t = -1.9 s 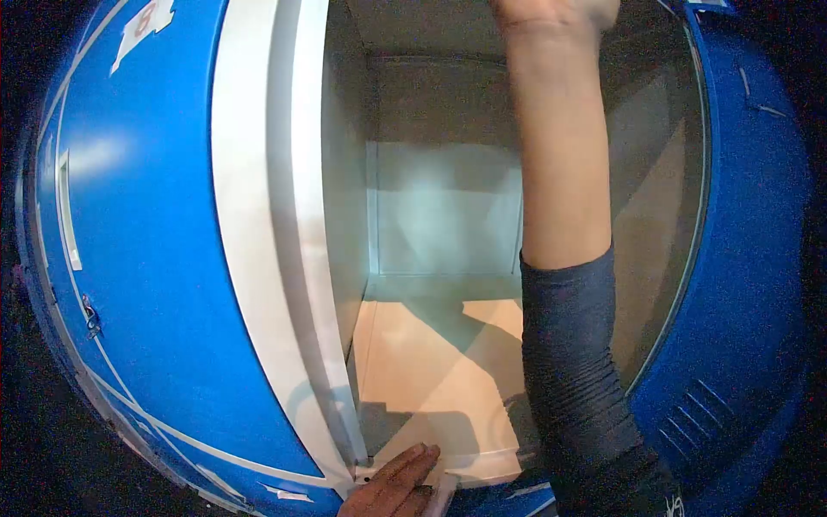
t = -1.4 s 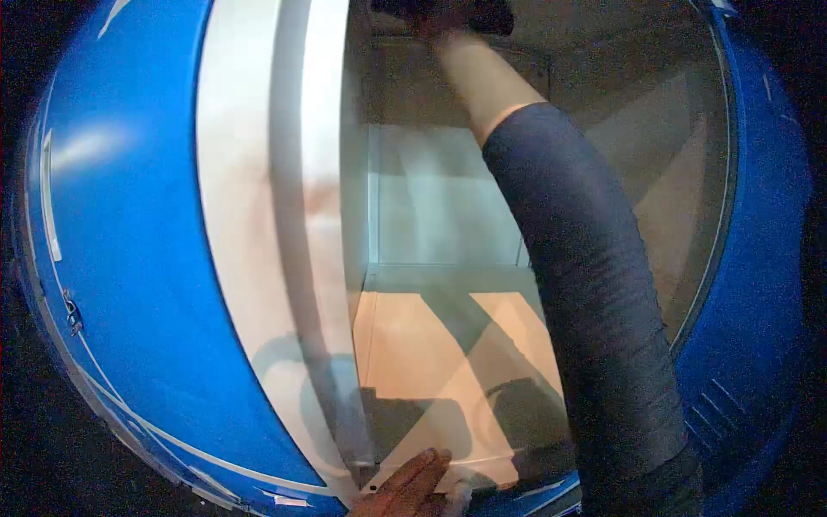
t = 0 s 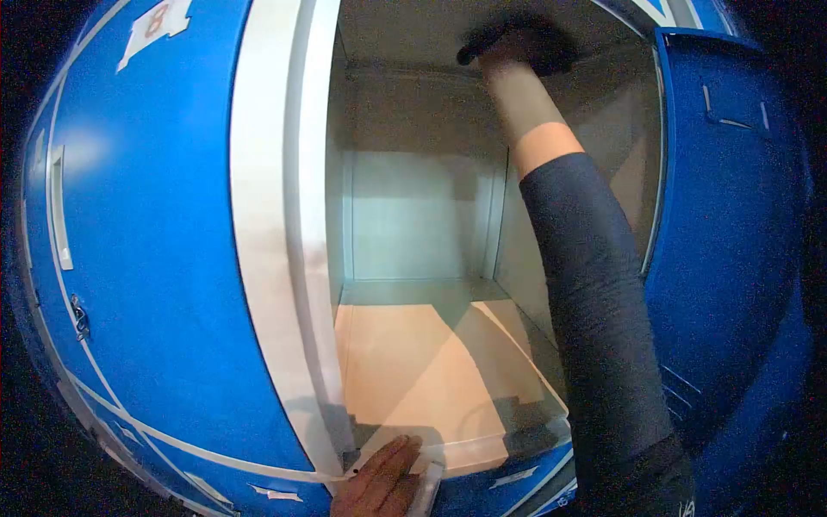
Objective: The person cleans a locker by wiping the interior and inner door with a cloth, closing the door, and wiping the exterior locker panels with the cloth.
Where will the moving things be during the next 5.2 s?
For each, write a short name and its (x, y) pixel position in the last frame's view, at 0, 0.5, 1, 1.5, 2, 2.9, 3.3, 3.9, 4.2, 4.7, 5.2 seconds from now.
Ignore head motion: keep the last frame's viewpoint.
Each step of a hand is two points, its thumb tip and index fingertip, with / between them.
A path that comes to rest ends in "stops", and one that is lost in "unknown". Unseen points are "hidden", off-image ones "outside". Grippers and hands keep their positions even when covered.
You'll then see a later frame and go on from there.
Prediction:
brown cloth: (523, 41) (567, 41) (544, 55) (578, 33) (465, 40) (595, 268) (747, 446) (733, 422) (755, 412) hidden (697, 340)
clear spray bottle with white nozzle: (428, 491) (432, 482) (466, 489) (473, 489) (474, 487) (469, 509) outside (529, 513) (601, 493) (573, 506) outside
left hand: (417, 502)/(421, 463) (421, 492)/(425, 461) (457, 489)/(462, 463) (457, 481)/(463, 458) (456, 484)/(463, 463) (481, 503)/(482, 468) outside/(495, 491) outside/(538, 459) (606, 497)/(621, 428) (579, 513)/(597, 465) outside/(530, 505)
right hand: (504, 9)/(506, 7) (518, 7)/(528, 2) (503, 29)/(508, 25) (547, 13)/(551, 7) (438, 1)/outside (637, 240)/(616, 215) unknown

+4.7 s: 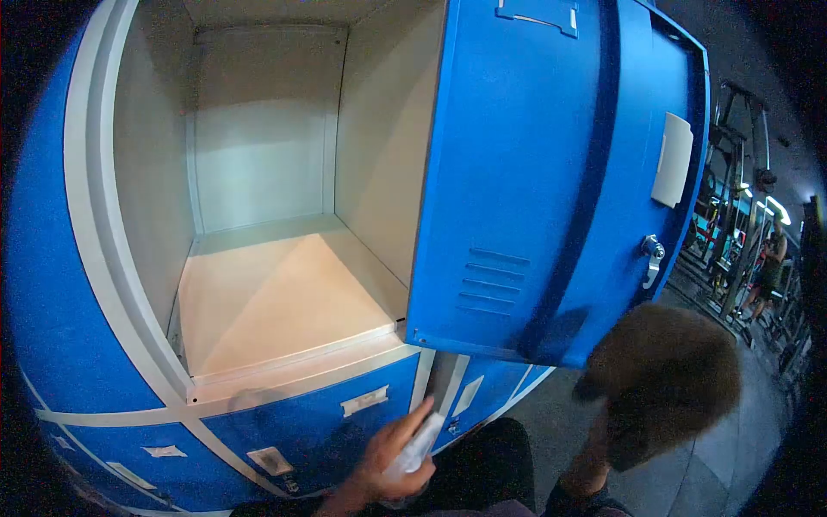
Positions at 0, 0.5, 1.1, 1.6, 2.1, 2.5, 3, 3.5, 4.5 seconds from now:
brown cloth: (665, 381) (497, 254) (513, 118) (521, 124) (505, 211) (505, 211) (520, 109) (537, 351) (255, 365)
clear spray bottle with white nozzle: (413, 450) (394, 468) (386, 468) (383, 468) (382, 468) (383, 469) (383, 471) (378, 469) (399, 485)
left hand: (427, 457)/(428, 404) (403, 473)/(401, 448) (402, 472)/(397, 450) (395, 472)/(390, 449) (396, 472)/(392, 450) (393, 474)/(388, 451) (396, 475)/(388, 449) (395, 470)/(382, 429) (410, 498)/(419, 468)
right hand: (647, 436)/(665, 372) (454, 286)/(453, 226) (469, 146)/(482, 75) (485, 140)/(482, 62) (475, 241)/(469, 161) (469, 245)/(459, 186) (470, 137)/(486, 63) (523, 377)/(535, 327) (243, 427)/(213, 390)

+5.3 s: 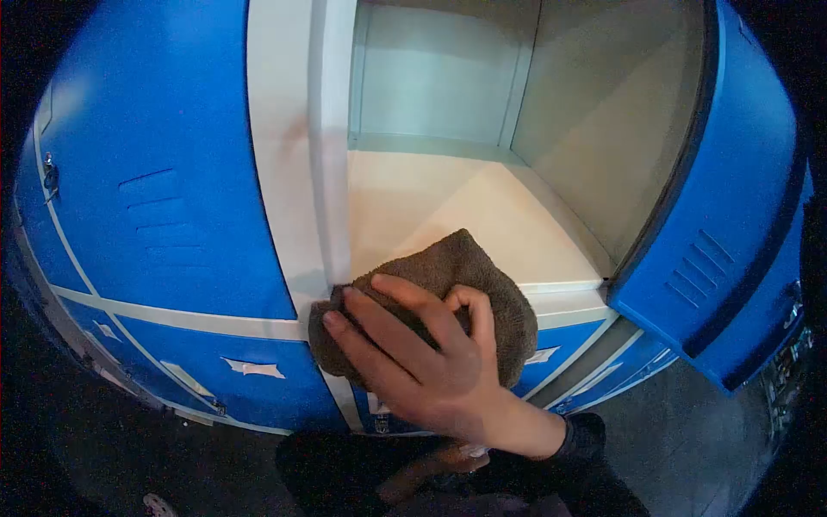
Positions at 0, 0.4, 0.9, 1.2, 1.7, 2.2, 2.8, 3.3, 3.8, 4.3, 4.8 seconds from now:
brown cloth: (433, 297) (445, 302) (538, 326) (478, 315) (579, 326) (644, 337) (581, 320) (487, 318) (577, 343) (658, 424) (682, 432)
clear spray bottle with white nozzle: (470, 458) (466, 459) (486, 444) (471, 458) (465, 453) (481, 446) (481, 444) (459, 457) (477, 449) (624, 411) (684, 385)
left hand: (487, 461)/(501, 435) (487, 459)/(501, 432) (490, 458)/(503, 430) (489, 460)/(501, 432) (484, 455)/(494, 428) (483, 456)/(505, 428) (482, 459)/(500, 430) (475, 459)/(489, 430) (474, 460)/(490, 437) (630, 420)/(661, 366) (684, 397)/(719, 335)
right hand: (377, 358)/(345, 313) (382, 362)/(355, 299) (489, 366)/(485, 300) (399, 355)/(371, 300) (508, 361)/(503, 312) (589, 331)/(603, 304) (580, 341)/(584, 278) (441, 355)/(435, 305) (573, 357)/(581, 324) (676, 396)/(661, 385) (702, 399)/(691, 382)

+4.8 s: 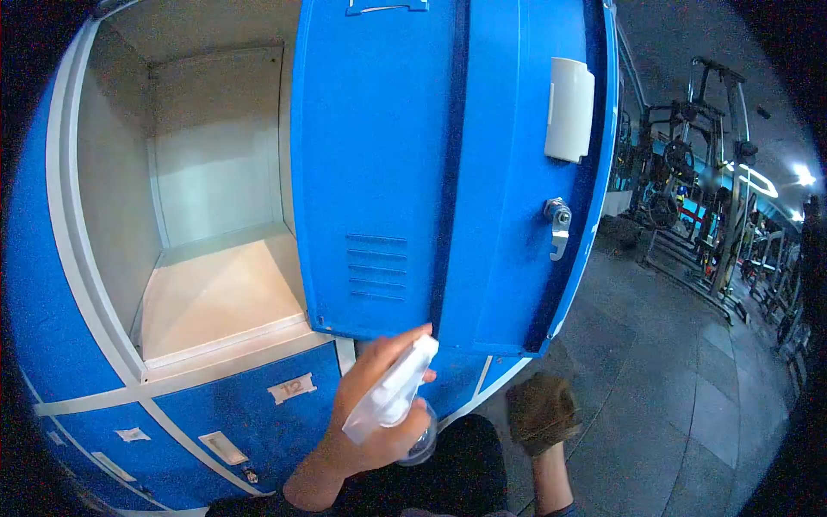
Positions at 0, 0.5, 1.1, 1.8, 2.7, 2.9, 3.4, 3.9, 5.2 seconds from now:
brown cloth: (543, 411) (451, 243) outside (431, 206) (434, 276) (440, 126) (444, 142) (438, 129) (445, 17)
clear spray bottle with white nozzle: (395, 396) (391, 472) (391, 471) (387, 471) (388, 473) (387, 475) (387, 474) (387, 475) (382, 480)
left hand: (417, 404)/(425, 334) (397, 480)/(400, 454) (399, 478)/(401, 454) (395, 478)/(397, 453) (394, 481)/(397, 455) (391, 480)/(393, 456) (395, 479)/(396, 456) (400, 481)/(395, 457) (394, 486)/(384, 456)
right hand: (547, 373)/(530, 361) (431, 276)/(440, 204) outside (441, 226)/(426, 151) (430, 314)/(413, 263) (444, 143)/(436, 70) (437, 171)/(433, 90) (443, 144)/(433, 77) (438, 5)/outside

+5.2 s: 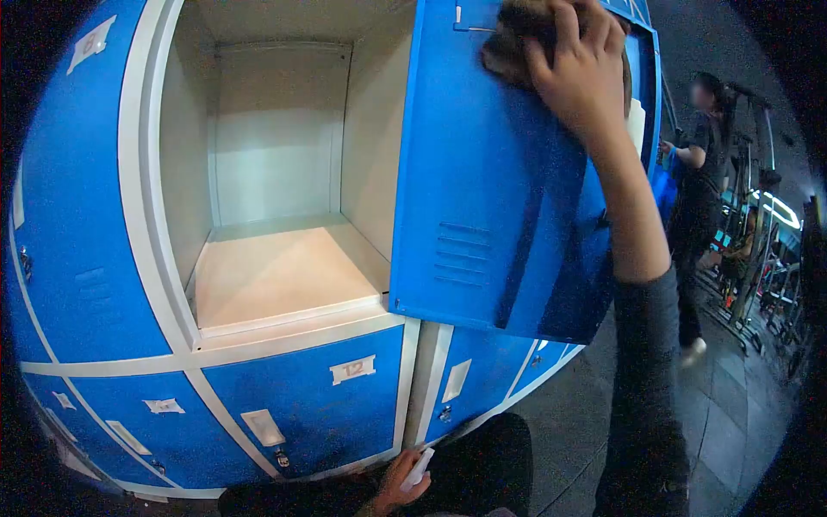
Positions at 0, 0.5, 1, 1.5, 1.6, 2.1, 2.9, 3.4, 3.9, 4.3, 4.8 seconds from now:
brown cloth: (543, 49) (511, 288) (439, 425) (475, 391) (489, 396) (279, 351) (311, 346) (249, 355) (305, 345) (242, 355) (323, 342)
clear spray bottle with white nozzle: (417, 470) (396, 474) (289, 471) (298, 460) (294, 469) (268, 483) (249, 475) (245, 481) (250, 476) stops
left hand: (428, 477)/(423, 447) (406, 479)/(389, 442) (306, 478)/(253, 422) (313, 466)/(276, 410) (309, 476)/(275, 423) (280, 491)/(253, 447) (262, 483)/(244, 446) (261, 490)/(240, 453) (263, 485)/(243, 448) stops
right hand: (538, 37)/outside (516, 305)/(517, 277) (440, 421)/(441, 401) (453, 402)/(459, 382) (452, 404)/(462, 387) (264, 380)/(238, 355) (301, 365)/(281, 348) (236, 382)/(215, 362) (294, 367)/(277, 347) (226, 381)/(202, 365) (310, 362)/(302, 342)

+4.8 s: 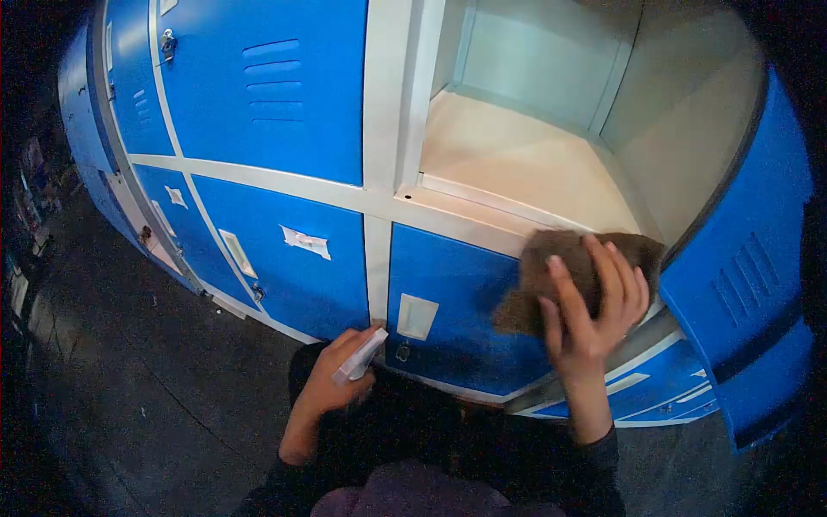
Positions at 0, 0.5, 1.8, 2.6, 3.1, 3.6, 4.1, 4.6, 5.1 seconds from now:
brown cloth: (575, 278) (468, 240) (575, 274) (448, 238) (569, 269) (442, 233) (549, 269) (421, 239) (563, 279)
right hand: (543, 291)/(550, 262) (420, 265)/(412, 221) (549, 294)/(602, 245) (428, 256)/(444, 203) (570, 285)/(594, 243) (438, 237)/(438, 203) (555, 280)/(557, 240) (413, 250)/(385, 221) (558, 293)/(573, 257)

